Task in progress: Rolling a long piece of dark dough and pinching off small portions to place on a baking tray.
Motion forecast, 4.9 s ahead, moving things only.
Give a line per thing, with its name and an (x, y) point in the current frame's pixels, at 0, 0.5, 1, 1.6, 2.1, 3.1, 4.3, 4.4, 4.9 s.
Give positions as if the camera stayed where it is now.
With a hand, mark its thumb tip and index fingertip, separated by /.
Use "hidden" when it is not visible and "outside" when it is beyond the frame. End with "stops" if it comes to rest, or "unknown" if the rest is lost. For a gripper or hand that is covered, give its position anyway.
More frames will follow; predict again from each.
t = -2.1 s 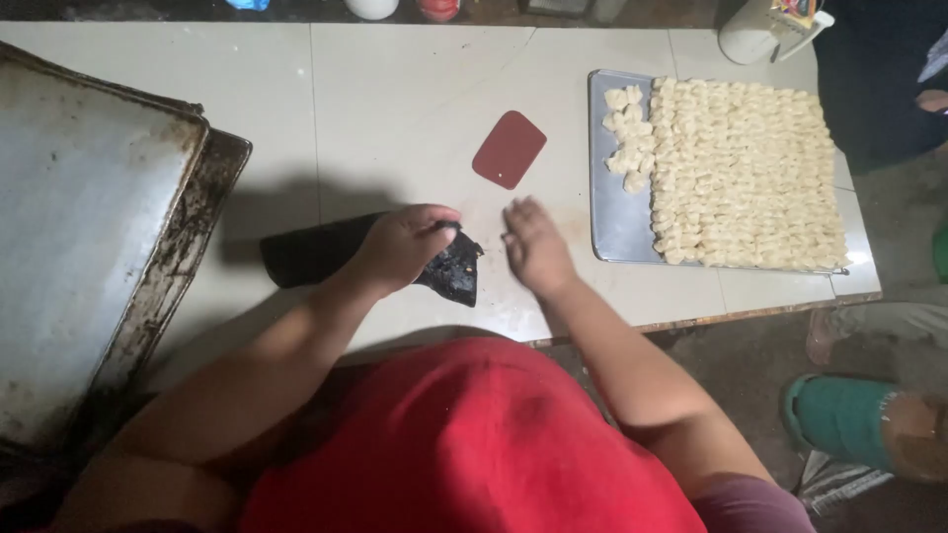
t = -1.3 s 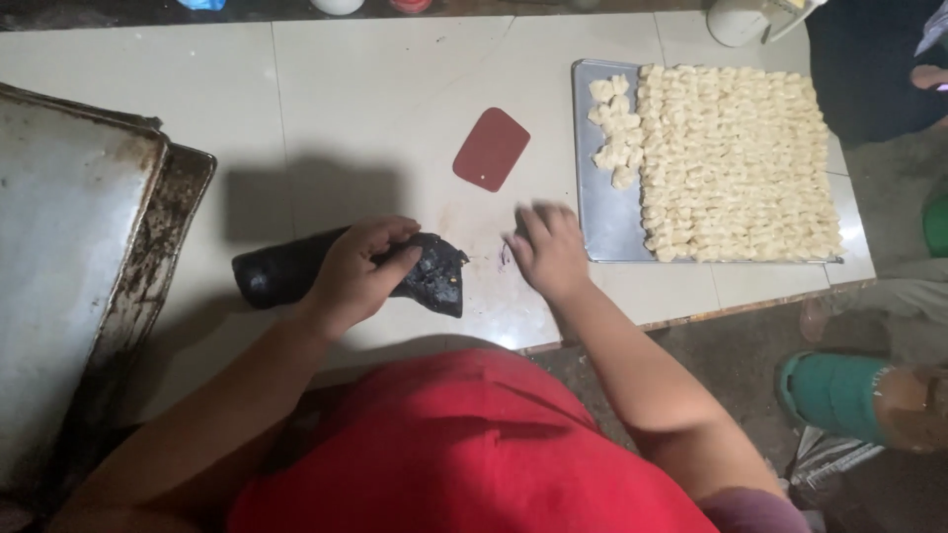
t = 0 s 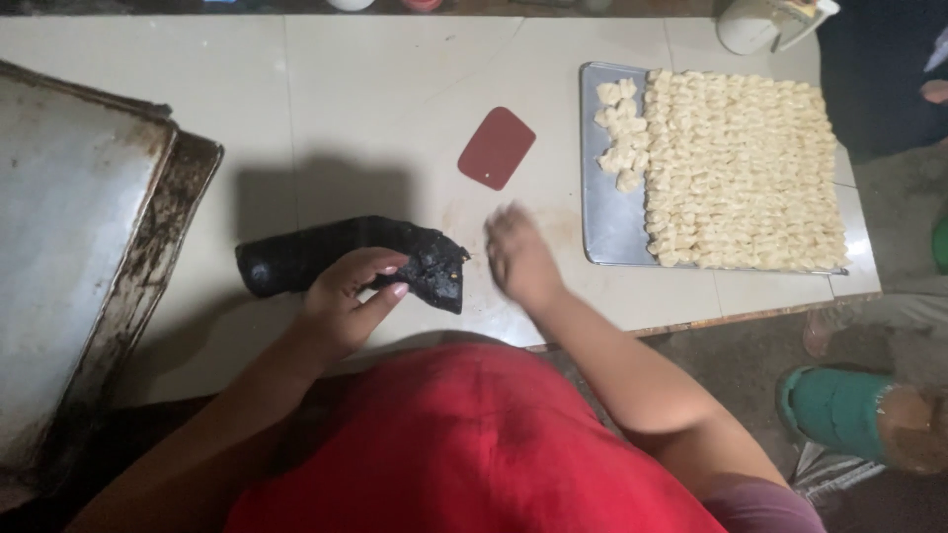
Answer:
small dark dough ball: hidden hidden hidden hidden (576, 278) (485, 280) (643, 338) (643, 342) (644, 362)
left hand: (405, 288)/(401, 262) (410, 290)/(404, 263) (407, 288)/(405, 261) (412, 284)/(410, 259) (552, 293)/(561, 262) (468, 286)/(472, 278) (649, 347)/(659, 327) (640, 350)/(657, 334) (383, 222)/(386, 218)
right hand: (490, 245)/(486, 223) (474, 261)/(475, 233) (494, 265)/(487, 242) (530, 281)/(514, 262) (603, 241)/(561, 247) (484, 286)/(476, 268) (648, 338)/(656, 295) (614, 324)/(621, 289) (583, 311)/(578, 304)

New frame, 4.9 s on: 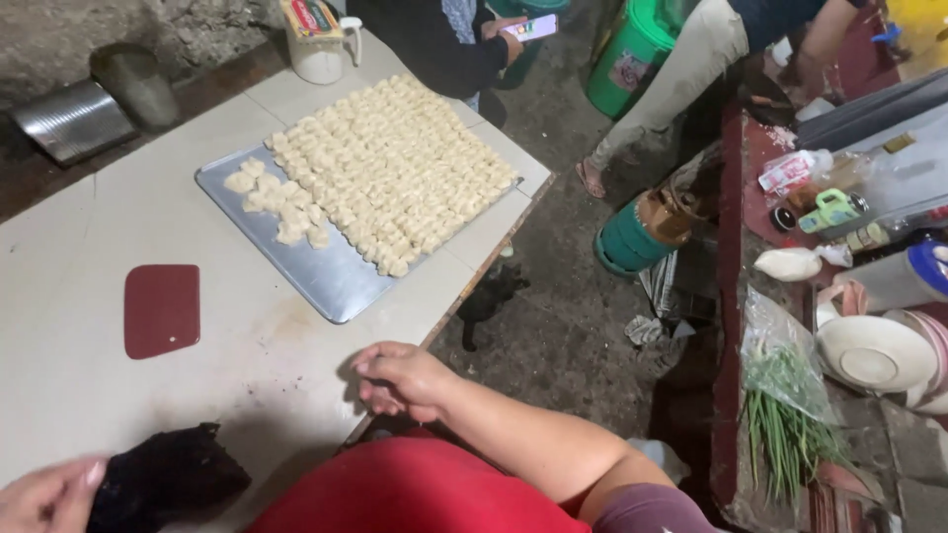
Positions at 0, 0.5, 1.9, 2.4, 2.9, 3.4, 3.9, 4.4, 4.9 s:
small dark dough ball: (437, 362) (453, 372) (367, 375) (379, 375) (367, 396) (371, 376) hidden hidden hidden
small pale dough piece: hidden hidden (367, 356) (377, 369) (363, 414) (373, 384) (362, 364) (357, 374) outside
left hand: (95, 466)/(101, 457) (213, 337)/(208, 310) (359, 353)/(354, 354) (363, 387)/(360, 369) (343, 392)/(349, 372) (369, 389)/(371, 361) (355, 369)/(363, 365) (353, 368)/(355, 351) (332, 366)/(331, 348)
right hand: (358, 369)/(351, 367) (440, 351)/(446, 361) (379, 385)/(376, 361) (385, 398)/(370, 353) (375, 427)/(354, 360) (376, 391)/(361, 362) (364, 375)/(372, 359) (365, 383)/(368, 371) (366, 333)/(364, 323)

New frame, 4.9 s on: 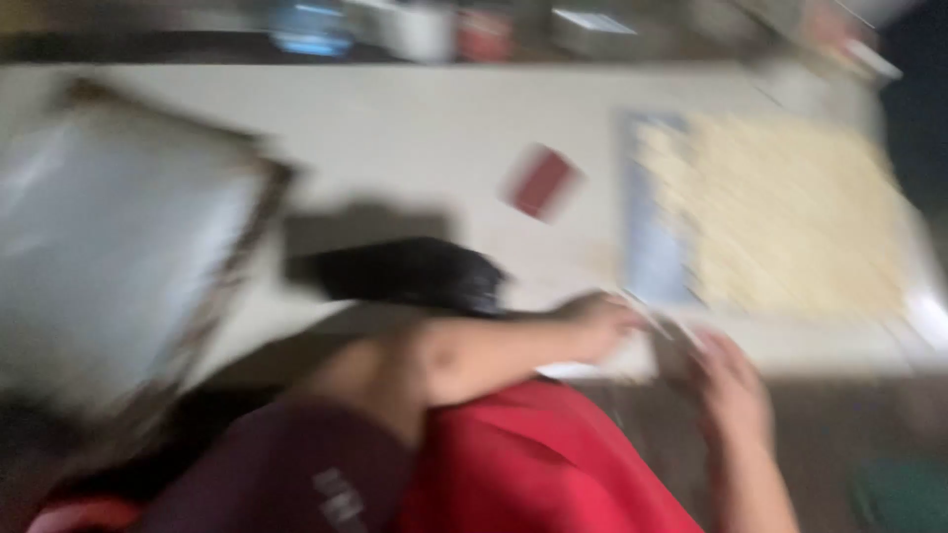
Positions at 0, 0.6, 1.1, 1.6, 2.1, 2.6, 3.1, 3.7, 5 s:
long dark dough log: (403, 272) (403, 272) (403, 272) (403, 272) (485, 280) (482, 276) (476, 316) (497, 308) (487, 284)
small pale dough piece: (451, 254) (227, 140) (237, 109) (245, 124) (208, 105) stops
left hand: (642, 330)/(647, 318) (251, 147)/(236, 147) (233, 101)/(223, 95) (240, 119)/(249, 110) (288, 133)/(272, 150) (478, 292)/(492, 236) (431, 331)/(452, 275) (454, 342)/(480, 289) (557, 324)/(583, 254)
right hand: (705, 340)/(704, 331) (605, 319)/(606, 312) unknown

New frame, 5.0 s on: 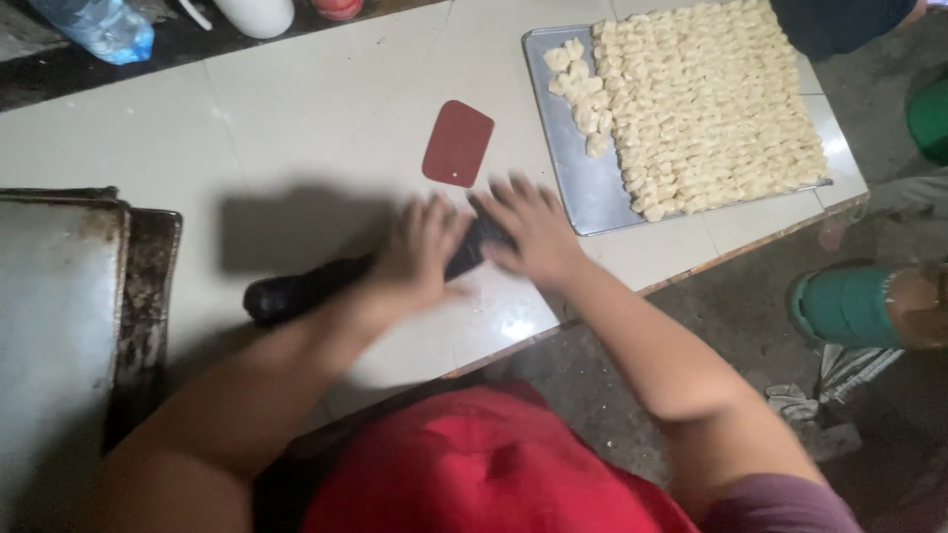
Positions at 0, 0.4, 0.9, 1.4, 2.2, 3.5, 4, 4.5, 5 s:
long dark dough log: (393, 269) (416, 272) (415, 301) (408, 252) (421, 328) (381, 306) (380, 306) (388, 330) (385, 318)
red plastic dough scraper: (458, 144) (458, 144) (458, 144) (458, 144) (458, 144) (458, 144) (458, 144) (454, 154) (483, 181)
left hand: (474, 296)/(466, 215) (418, 290)/(409, 232) (407, 356)/(404, 284) (443, 284)/(426, 222) (372, 379)/(353, 315) (474, 352)/(473, 288) (454, 363)/(437, 300) (410, 388)/(363, 322) (403, 353)/(367, 283)
right hand: (482, 254)/(479, 196) (431, 315)/(428, 246) (464, 384)/(455, 305) (458, 244)/(457, 187) (492, 349)/(494, 279) (479, 354)/(477, 291) (505, 325)/(499, 266) (482, 167)/(430, 139) (514, 200)/(502, 182)

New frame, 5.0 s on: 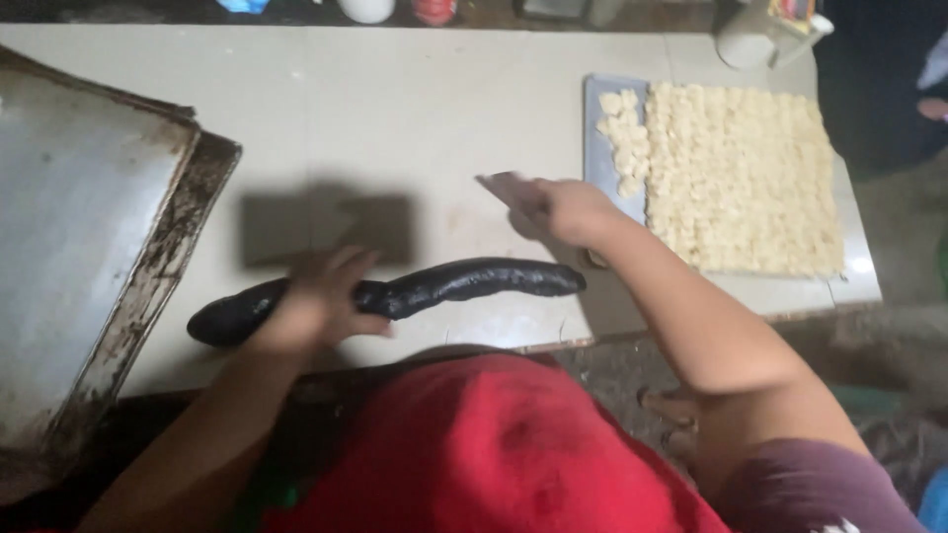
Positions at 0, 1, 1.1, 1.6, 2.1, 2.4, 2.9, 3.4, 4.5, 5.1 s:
long dark dough log: (385, 298) (364, 309) (337, 300) (412, 304) (439, 296) (444, 297) (448, 295) (471, 285) (479, 278) (560, 255)
red plastic dough scraper: (511, 194) (624, 294) (661, 326) (668, 459) outside (729, 505) outside (714, 483) (699, 478) (710, 504)
left hand: (394, 332)/(379, 258) (328, 351)/(330, 291) (303, 348)/(295, 289) (555, 340)/(565, 274) (576, 317)/(577, 277) (579, 309)/(574, 264) (575, 304)/(568, 270) (567, 303)/(563, 271) (562, 300)/(557, 268) (577, 255)/(550, 211)
right hand: (535, 218)/(529, 201) (616, 314)/(662, 261) (655, 342)/(689, 297) (667, 473)/(696, 441) outside (728, 516)/(754, 493) outside/(744, 532) (713, 492)/(729, 470) (702, 482)/(709, 464) (710, 508)/(720, 486)

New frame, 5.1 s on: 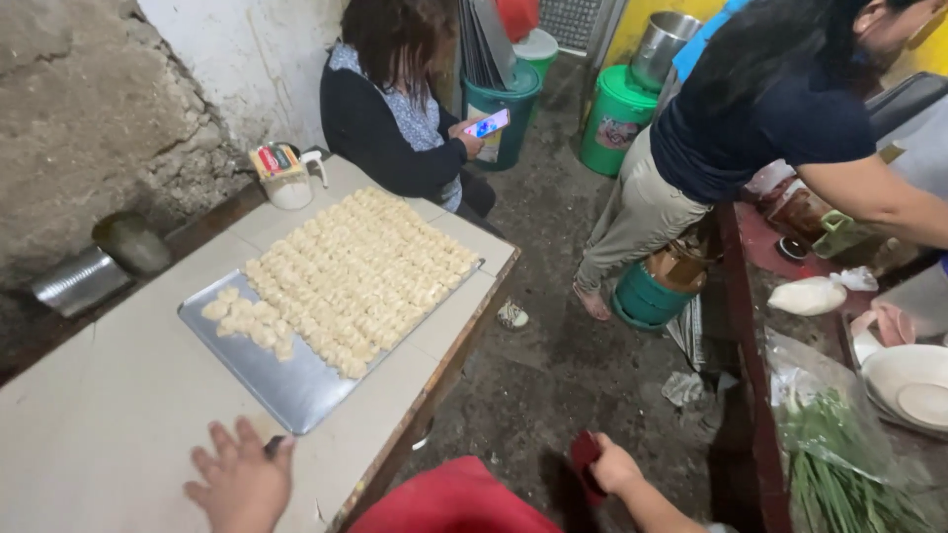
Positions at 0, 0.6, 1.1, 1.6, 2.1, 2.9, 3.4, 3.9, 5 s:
long dark dough log: (274, 446) outside outside outside outside outside outside outside outside
red plastic dough scraper: (587, 466) (563, 450) (383, 412) (299, 454) (239, 451) (196, 498) outside outside outside
left hand: (281, 435)/(236, 424) (331, 474)/(303, 442) (317, 495)/(286, 457) (306, 503)/(289, 478) outside outside outside outside outside
right hand: (594, 467)/(588, 441) (571, 449)/(568, 428) (396, 428)/(386, 389) (298, 485)/(292, 414) (258, 500)/(228, 423) (205, 530)/(180, 463) outside/(171, 501) outside/(121, 499) outside/(67, 516)

